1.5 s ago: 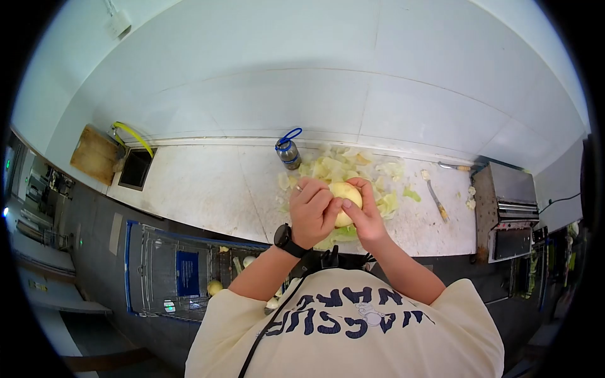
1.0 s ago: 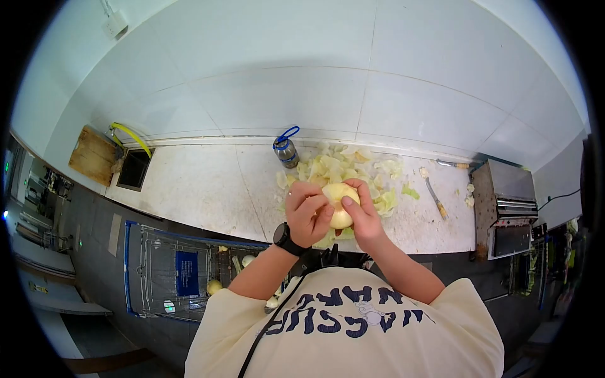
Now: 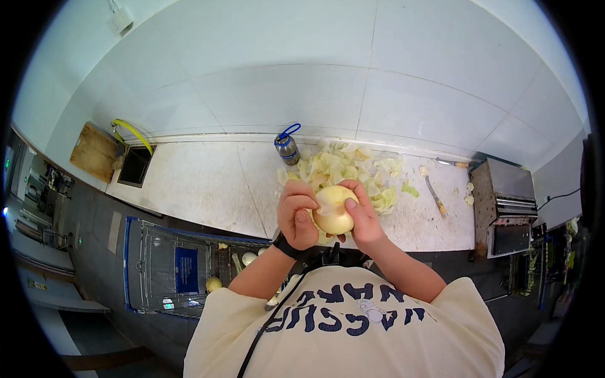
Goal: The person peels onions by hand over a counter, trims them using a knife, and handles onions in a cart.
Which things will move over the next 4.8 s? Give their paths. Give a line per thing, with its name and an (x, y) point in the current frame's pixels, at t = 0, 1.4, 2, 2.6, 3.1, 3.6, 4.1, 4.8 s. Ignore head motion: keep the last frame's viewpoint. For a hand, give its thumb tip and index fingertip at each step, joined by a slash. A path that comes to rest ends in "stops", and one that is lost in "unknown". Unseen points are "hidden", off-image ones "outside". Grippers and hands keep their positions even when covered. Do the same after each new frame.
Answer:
pale yellow onion: (334, 209) (336, 219) (335, 206) (340, 201) (343, 208) (348, 212) (341, 206) (380, 185)
left hand: (309, 211)/(316, 207) (324, 229)/(318, 225) (321, 212)/(318, 205) (326, 198)/(320, 193) (320, 216)/(320, 208) (326, 220)/(325, 213) (321, 217)/(321, 208) (293, 185)/(291, 179)
right hand: (344, 199)/(338, 187) (344, 201)/(330, 195) (352, 186)/(329, 183) (356, 178)/(330, 176) (354, 184)/(327, 187) (361, 182)/(328, 190) (363, 183)/(332, 193) (397, 171)/(365, 167)

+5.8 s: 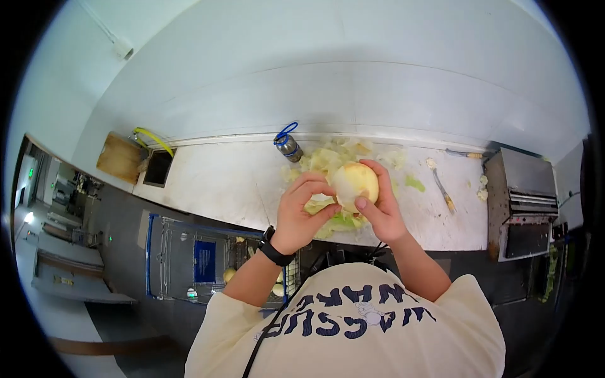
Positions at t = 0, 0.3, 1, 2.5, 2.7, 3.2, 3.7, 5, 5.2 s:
pale yellow onion: (355, 186) (372, 193) (386, 188) (392, 181) (387, 183) (371, 201) (369, 201) (345, 193) (343, 189)
left hand: (333, 207)/(331, 192) (343, 214)/(347, 208) (345, 213)/(345, 215) (317, 168)/(314, 155) (359, 187)/(352, 168) (365, 203)/(347, 200) (362, 201)/(349, 196) (325, 189)/(322, 195) (328, 189)/(325, 195)
right hand: (356, 198)/(363, 161) (373, 207)/(375, 169) (411, 179)/(380, 176) (416, 173)/(384, 166) (417, 175)/(390, 158) (397, 193)/(371, 172) (391, 190)/(367, 176) (341, 219)/(350, 169) (340, 212)/(351, 169)

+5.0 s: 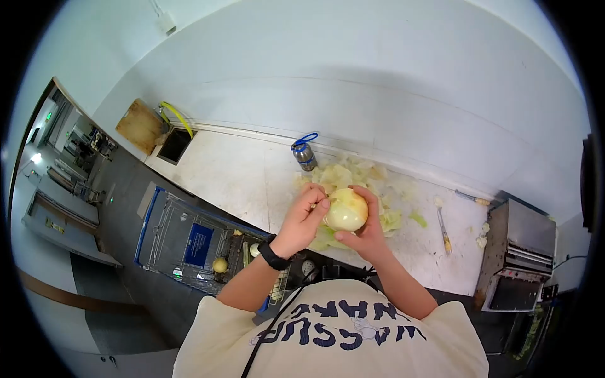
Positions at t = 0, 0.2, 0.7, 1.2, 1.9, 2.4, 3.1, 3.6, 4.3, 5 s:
pale yellow onion: (346, 210) (346, 207) (375, 196) (364, 197) (344, 211) (345, 215) (331, 227) (302, 206) (274, 210) (263, 212)
left hand: (328, 203)/(325, 207) (331, 203)/(327, 208) (304, 178)/(308, 183) (337, 173)/(336, 163) (348, 224)/(335, 214) (332, 222)/(340, 213) (319, 239)/(322, 232) (284, 215)/(283, 206) (258, 213)/(257, 209) (245, 209)/(244, 208)
right hand: (337, 233)/(356, 189) (338, 227)/(357, 189) (390, 197)/(382, 183) (388, 187)/(360, 189) (360, 193)/(336, 211) (362, 196)/(339, 212) (341, 204)/(327, 223) (306, 208)/(314, 191) (267, 213)/(285, 197) (259, 215)/(271, 198)

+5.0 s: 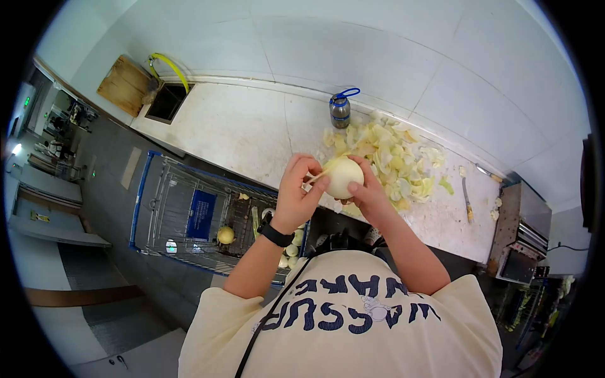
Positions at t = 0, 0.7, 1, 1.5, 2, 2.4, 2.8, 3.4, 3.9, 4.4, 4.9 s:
pale yellow onion: (343, 178) (360, 172) (366, 174) (370, 174) (372, 169) (377, 170) (398, 157) (413, 161) (401, 171) (390, 174) (389, 178)
left hand: (323, 175)/(320, 173) (316, 147)/(318, 152) (312, 139)/(315, 144) (344, 179)/(354, 161) (339, 175)/(339, 167) (344, 171)/(352, 161) (355, 192)/(364, 186) (387, 152)/(396, 138) (383, 176)/(389, 162) (375, 172)/(379, 160) (368, 183)/(371, 174)
right hand: (346, 183)/(347, 160) (351, 184)/(363, 153) (364, 190)/(373, 155) (398, 165)/(366, 147) (399, 158)/(372, 158) (400, 163)/(374, 157) (417, 157)/(395, 154) (414, 171)/(423, 146) (396, 188)/(406, 148) (381, 193)/(392, 152) (380, 197)/(391, 156)

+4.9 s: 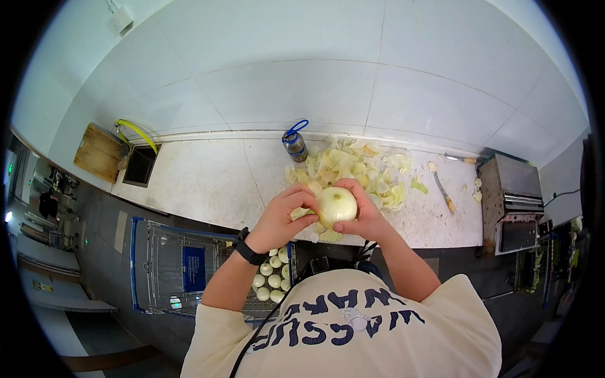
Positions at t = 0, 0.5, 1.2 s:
pale yellow onion: (337, 208) (345, 190) (344, 186)
thin strip of onion skin: hidden (322, 214) (292, 202)
left hand: (316, 219)/(315, 210) (308, 217)/(307, 216) (291, 210)/(287, 196)
right hand: (332, 228)/(334, 186) (362, 186)/(343, 180) (366, 172)/(334, 179)

